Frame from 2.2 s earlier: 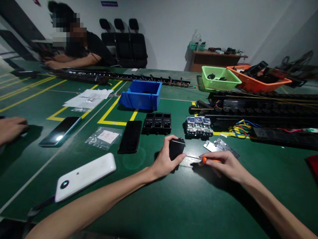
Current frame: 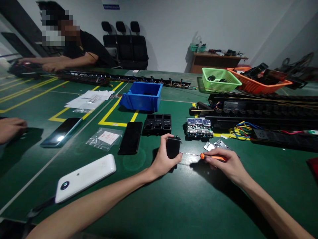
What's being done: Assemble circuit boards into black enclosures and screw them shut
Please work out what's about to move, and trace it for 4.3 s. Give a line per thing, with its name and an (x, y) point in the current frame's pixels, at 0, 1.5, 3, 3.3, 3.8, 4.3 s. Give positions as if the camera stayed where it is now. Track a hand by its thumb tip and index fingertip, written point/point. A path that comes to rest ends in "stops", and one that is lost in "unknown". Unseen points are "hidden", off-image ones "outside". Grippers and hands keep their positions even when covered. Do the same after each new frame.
right hand: (206, 160)/(205, 157) (204, 162)/(204, 158) (211, 148)/(204, 150) (208, 150)/(202, 153) (204, 161)/(204, 158) (212, 150)/(205, 149)

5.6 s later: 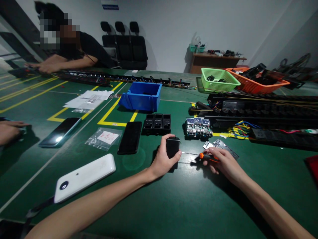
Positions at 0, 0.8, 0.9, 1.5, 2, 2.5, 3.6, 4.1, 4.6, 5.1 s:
orange and black screwdriver: (203, 156) (204, 155) (204, 156) (204, 153) (204, 152) (200, 153) hidden (214, 166) stops
assembled black enclosure with display: (172, 147) (173, 148) (173, 148) (172, 147) (172, 147) (174, 149) (177, 154) (176, 153) (177, 153) (176, 148)
left hand: (181, 152)/(174, 137) (181, 155)/(174, 137) (181, 155)/(174, 137) (181, 153)/(174, 137) (180, 153)/(173, 137) (181, 155)/(175, 137) (183, 159)/(179, 140) (183, 157)/(177, 139) (184, 158)/(177, 142) (179, 151)/(178, 136)
right hand: (208, 147)/(203, 154) (204, 160)/(207, 157) (205, 158)/(207, 155) (208, 150)/(207, 149) (206, 153)/(208, 151) (203, 155)/(204, 153) (188, 171)/(191, 152) (180, 169)/(184, 146) (182, 169)/(184, 147) (178, 172)/(184, 143)

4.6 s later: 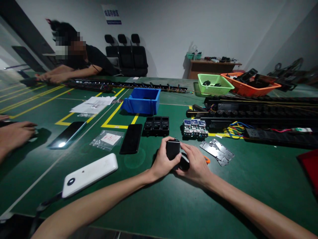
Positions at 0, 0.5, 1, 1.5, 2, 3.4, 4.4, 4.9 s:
assembled black enclosure with display: (173, 149) (172, 144) (158, 141) (157, 145) (151, 149) (155, 145) (152, 134) (153, 132)
empty black enclosure: (149, 126) (149, 126) (149, 126) (149, 126) (150, 125) (163, 130) stops
empty black enclosure: (157, 126) (157, 126) (157, 126) (157, 126) (157, 125) (168, 128) stops
empty black enclosure: (165, 126) (165, 126) (165, 126) (165, 126) (165, 125) (179, 129) stops
left hand: (180, 155)/(174, 140) (176, 149)/(174, 135) (158, 151)/(165, 139) (158, 149)/(161, 132) (149, 121)/(147, 116) (155, 154)/(161, 144) (155, 143)/(157, 124) (167, 141)/(171, 120)
right hand: (179, 166)/(180, 144) (175, 168)/(180, 141) (178, 162)/(177, 144) (179, 162)/(177, 146) (179, 161)/(177, 146) (178, 162)/(173, 149) unknown

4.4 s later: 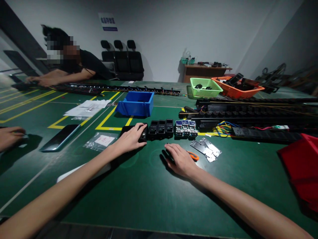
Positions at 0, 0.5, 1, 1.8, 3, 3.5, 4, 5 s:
empty black enclosure: (169, 129) (169, 129) (170, 129) (172, 131) (169, 130) (168, 160) (165, 158) (165, 158)
circuit board with blue display: (193, 129) (193, 129) (193, 129) (193, 129) (189, 130) (186, 130) (183, 138) (175, 159)
left hand: (147, 142)/(149, 125) (159, 140)/(162, 120) (169, 140)/(173, 120) (181, 141)/(184, 121) (172, 142)/(176, 120) (172, 173)/(181, 144) (168, 176)/(172, 142) (167, 175)/(165, 141)

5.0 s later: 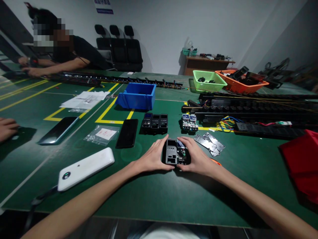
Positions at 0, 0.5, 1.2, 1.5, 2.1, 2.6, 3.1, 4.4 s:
empty black enclosure: (171, 152) (171, 151) (164, 152) (166, 155) stops
left hand: (173, 169)/(170, 135) (173, 167)/(170, 134) (169, 149)/(174, 144) (169, 152)/(173, 148) (171, 154)/(174, 149) stops
right hand: (179, 167)/(177, 139) (180, 168)/(183, 138) (181, 169)/(186, 149) (180, 168)/(184, 149) (180, 169)/(179, 152) (180, 170)/(180, 151) (180, 170)/(178, 153) (180, 171)/(177, 154)

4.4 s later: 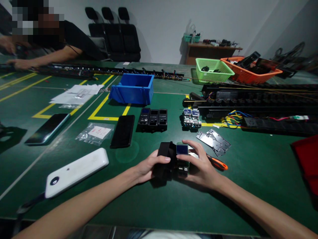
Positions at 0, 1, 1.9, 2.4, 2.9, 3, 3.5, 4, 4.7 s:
left hand: (172, 160)/(175, 152) (173, 160)/(176, 149) (174, 159)/(177, 148) (174, 160)/(175, 149) (172, 159)/(174, 149) (167, 155)/(172, 146) (161, 139)/(172, 145) (161, 143)/(174, 144) (162, 144)/(172, 146)
right hand: (180, 176)/(178, 158) (181, 176)/(178, 156) (179, 181)/(184, 148) (178, 183)/(177, 149) (182, 177)/(188, 147) (185, 173)/(195, 144) (188, 171)/(196, 145) (188, 171)/(195, 147) (186, 173)/(195, 149)

